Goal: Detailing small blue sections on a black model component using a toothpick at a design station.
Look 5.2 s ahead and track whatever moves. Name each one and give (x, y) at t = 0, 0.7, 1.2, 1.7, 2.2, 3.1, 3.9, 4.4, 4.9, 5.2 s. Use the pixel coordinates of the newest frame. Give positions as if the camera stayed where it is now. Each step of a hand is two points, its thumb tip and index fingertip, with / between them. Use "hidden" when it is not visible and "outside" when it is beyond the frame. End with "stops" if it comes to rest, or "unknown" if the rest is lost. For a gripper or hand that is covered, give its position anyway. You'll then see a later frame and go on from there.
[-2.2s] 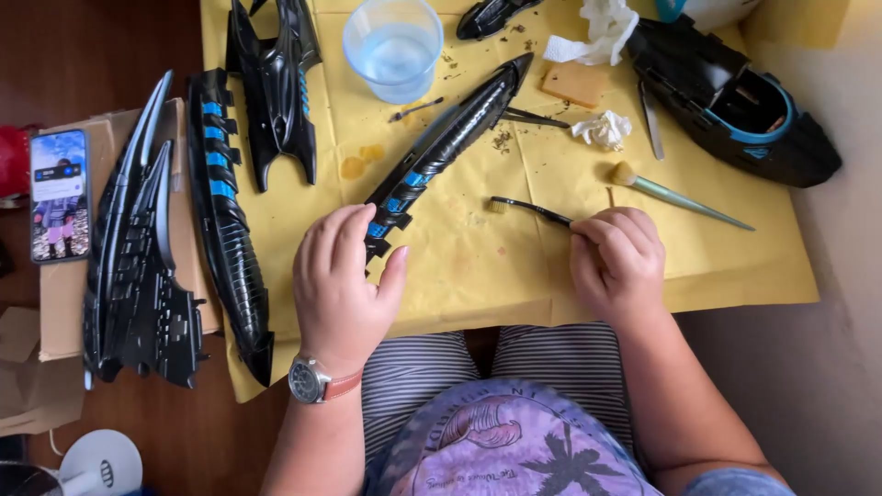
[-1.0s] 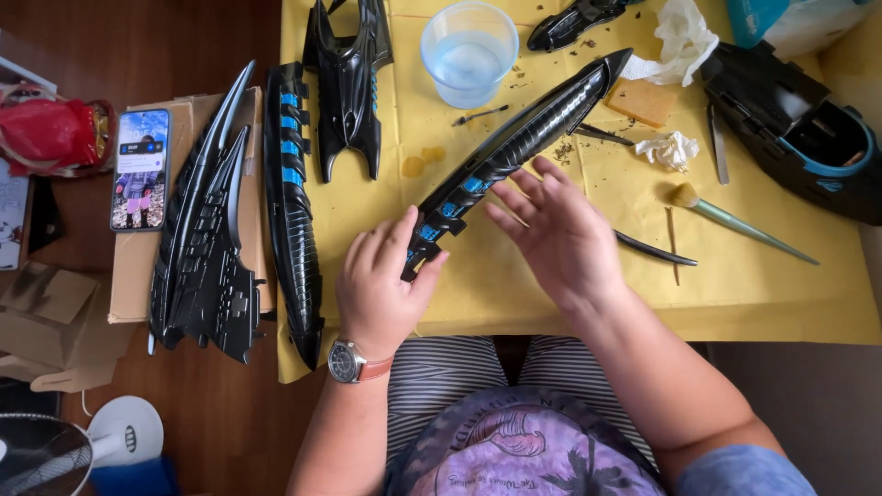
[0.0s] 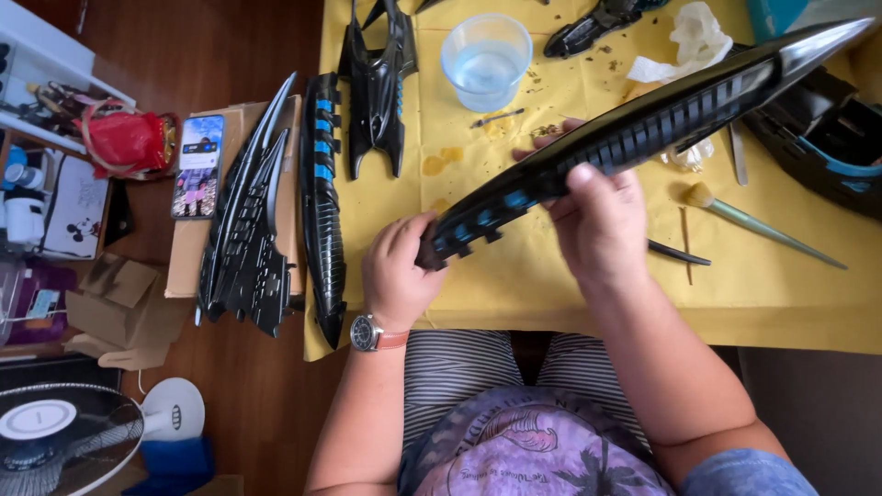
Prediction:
long black model part with blue sections: (627, 138) (618, 160) (541, 183) (573, 269) (562, 272) (415, 152) (432, 117) (417, 125) (406, 121) (390, 116)
short brown toothpick: (686, 244) (686, 244) (686, 244) (686, 244) (686, 244) (686, 244) (681, 214) (649, 211) (625, 192) (609, 183)
left hand: (437, 249)/(435, 213) (419, 243)/(441, 231) (489, 289)/(550, 279) (506, 369)/(544, 379) (464, 382)/(529, 409) (406, 162)/(437, 155) (389, 93)/(431, 79) (379, 86)/(419, 77) (371, 92)/(402, 54) (349, 92)/(382, 72)
right hand: (574, 174)/(566, 126) (692, 92)/(611, 75) (623, 131)/(597, 110) (580, 337)/(530, 235) (690, 189)/(601, 95) (699, 196)/(711, 174) (699, 236)/(702, 238) (671, 220)/(684, 222) (642, 200)/(649, 194) (626, 189)/(629, 188)

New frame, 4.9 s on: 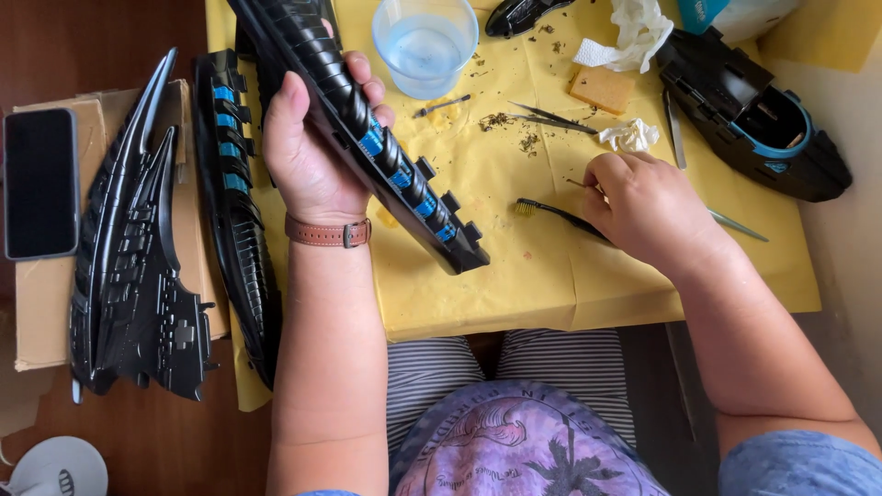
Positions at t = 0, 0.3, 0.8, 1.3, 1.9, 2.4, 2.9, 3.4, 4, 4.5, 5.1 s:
long black model part with blue sections: (347, 121) (327, 117) (354, 112) (286, 122) (296, 97) (346, 118) (388, 213) (388, 219) (393, 194) stops
short brown toothpick: (580, 185) (567, 177) (550, 120) (564, 173) stops
pale thin wooden stick: hidden hidden hidden hidden hidden outside (565, 56) (524, 186) (548, 224) (527, 234) (502, 218)
left hand: (295, 84)/(328, 32) (265, 85)/(306, 55) (310, 87)/(350, 62) (203, 92)/(247, 53) (248, 71)/(295, 54) (315, 62)/(283, 14) (387, 161)/(337, 125) (390, 156)/(352, 165) (490, 233)/(484, 238) (497, 246)/(494, 251) (489, 230)/(476, 241)
right hand: (595, 191)/(601, 184) (582, 182)/(584, 180) (563, 129)/(544, 125) (553, 87)/(564, 104) (489, 2)/(490, 17) outside (648, 135)/(624, 131) (599, 220)/(589, 223) (594, 199)/(598, 212) (540, 226)/(542, 227) (517, 219)/(519, 223)

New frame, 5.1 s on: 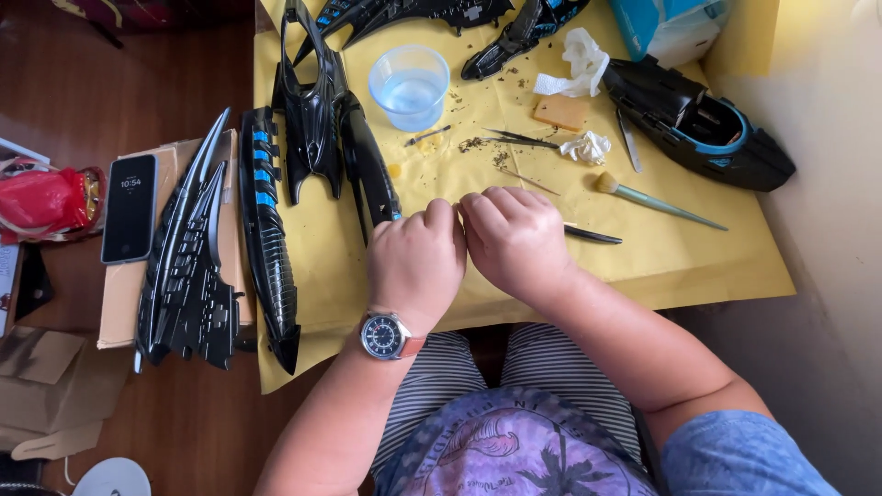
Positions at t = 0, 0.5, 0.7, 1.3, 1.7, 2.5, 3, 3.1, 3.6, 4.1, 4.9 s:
long black model part with blue sections: (378, 193) (378, 193) (378, 193) (378, 193) (378, 193) (378, 193) (378, 193) (378, 193) (378, 193) (387, 211) (332, 174)
pale thin wooden stick: (460, 209) (474, 287) (459, 239) (463, 276) (438, 265) (390, 243) (464, 238) (471, 243) (553, 195) (554, 232) (479, 111)
left hand: (451, 220)/(441, 229) (439, 285)/(455, 305) (438, 255)/(448, 258) (437, 282)/(440, 302) (386, 239)/(402, 220) (384, 231)/(379, 227) (452, 210)/(451, 214) (459, 210)/(466, 225) (387, 224)/(387, 218) (413, 216)/(351, 199) (298, 151)/(327, 172)
right hand: (473, 210)/(473, 212) (489, 287)/(482, 291) (465, 250)/(469, 247) (470, 281)/(483, 288) (503, 205)/(499, 206) (414, 174)/(406, 172) (467, 249)/(464, 256) (477, 253)/(475, 262) (542, 227)/(536, 224) (546, 235)/(537, 235) (489, 92)/(480, 105)

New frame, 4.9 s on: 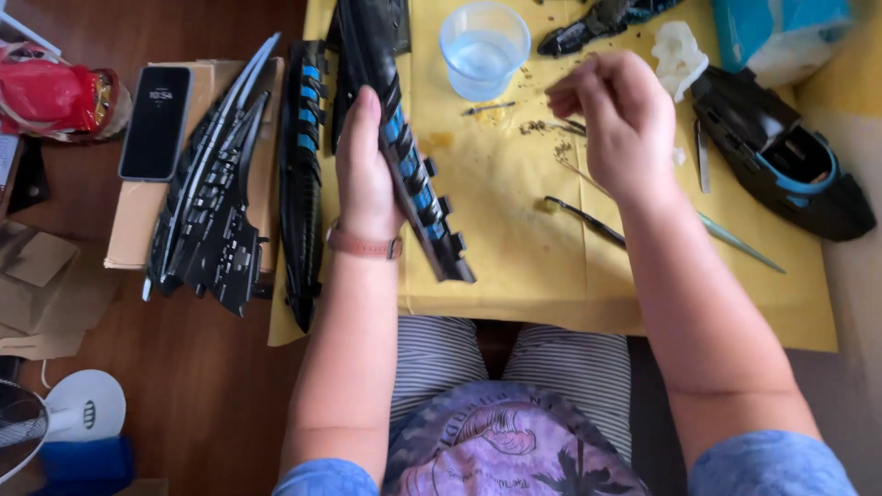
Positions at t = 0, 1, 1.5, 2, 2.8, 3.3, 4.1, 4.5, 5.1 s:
long black model part with blue sections: (393, 127) (461, 126) (480, 192) (491, 199) (502, 210) (503, 211) (432, 183) (424, 185) (497, 206)
pale thin wooden stick: (568, 90) (560, 73) (535, 216) (508, 226) (510, 239) (509, 246) (563, 218) (563, 220) (585, 228)
left hand: (366, 93)/(389, 123) (450, 86)/(465, 78) (485, 176)/(485, 166) (496, 184)/(497, 174) (508, 193)/(511, 181) (511, 195)/(512, 184) (420, 165)/(449, 160) (404, 160)/(435, 162) (486, 190)/(504, 195)
right hand: (585, 70)/(570, 83) (594, 59)/(585, 64) (571, 219)/(565, 224) (537, 233)/(530, 234) (519, 246)/(514, 241) (525, 251)/(519, 245) (571, 228)/(563, 226) (572, 228)/(566, 228) (609, 239)/(603, 234)

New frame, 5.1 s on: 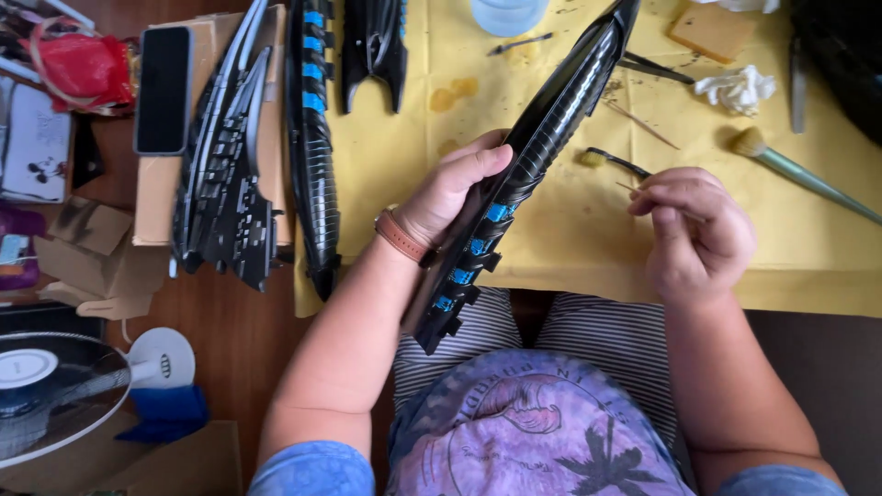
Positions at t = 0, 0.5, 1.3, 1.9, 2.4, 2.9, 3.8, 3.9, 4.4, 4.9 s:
long black model part with blue sections: (524, 165) (534, 144) (530, 128) (505, 124) (517, 139) (530, 140) stops
pale thin wooden stick: (630, 189) (628, 164) (655, 141) (600, 121) (547, 102) (523, 172) (504, 170) (502, 168) (501, 168) (507, 158)
left hand: (508, 148)/(530, 153) (555, 119)/(541, 105) (559, 131)/(523, 85) (481, 199)/(454, 131) (504, 215)/(468, 141) stops
right hand: (660, 201)/(652, 194) (629, 167)/(620, 157) (670, 139)/(659, 133) unknown

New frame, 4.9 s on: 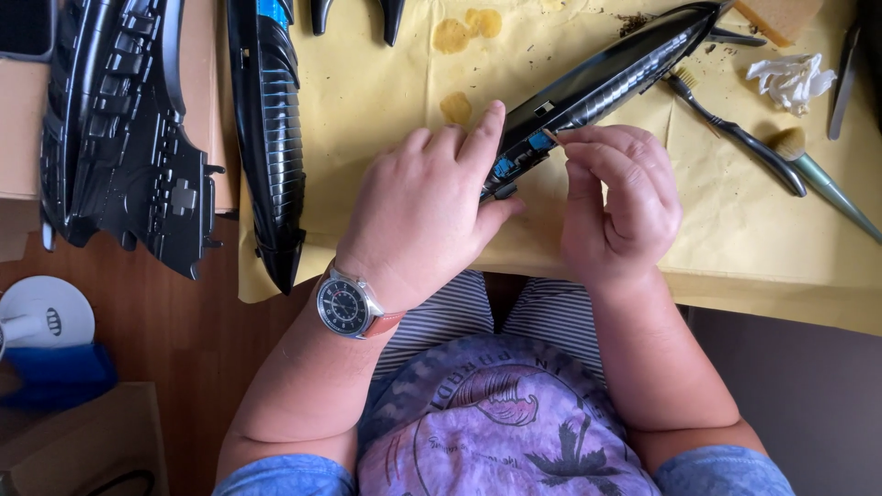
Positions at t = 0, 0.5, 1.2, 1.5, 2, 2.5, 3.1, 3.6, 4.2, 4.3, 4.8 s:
pale thin wooden stick: (554, 138) (540, 147) (552, 138) (541, 147) (557, 146) (559, 148) (559, 147) (560, 145) (577, 144) (590, 149) (590, 140)
right hand: (574, 156)/(563, 163) (571, 154)/(563, 163) (568, 154)/(560, 161) (572, 152)/(564, 162) (578, 163)/(572, 168) (587, 159)/(579, 166) (583, 163)/(576, 168) (584, 161)/(578, 165) (609, 151)/(593, 159) (607, 142)/(596, 148) (603, 135)/(593, 140)

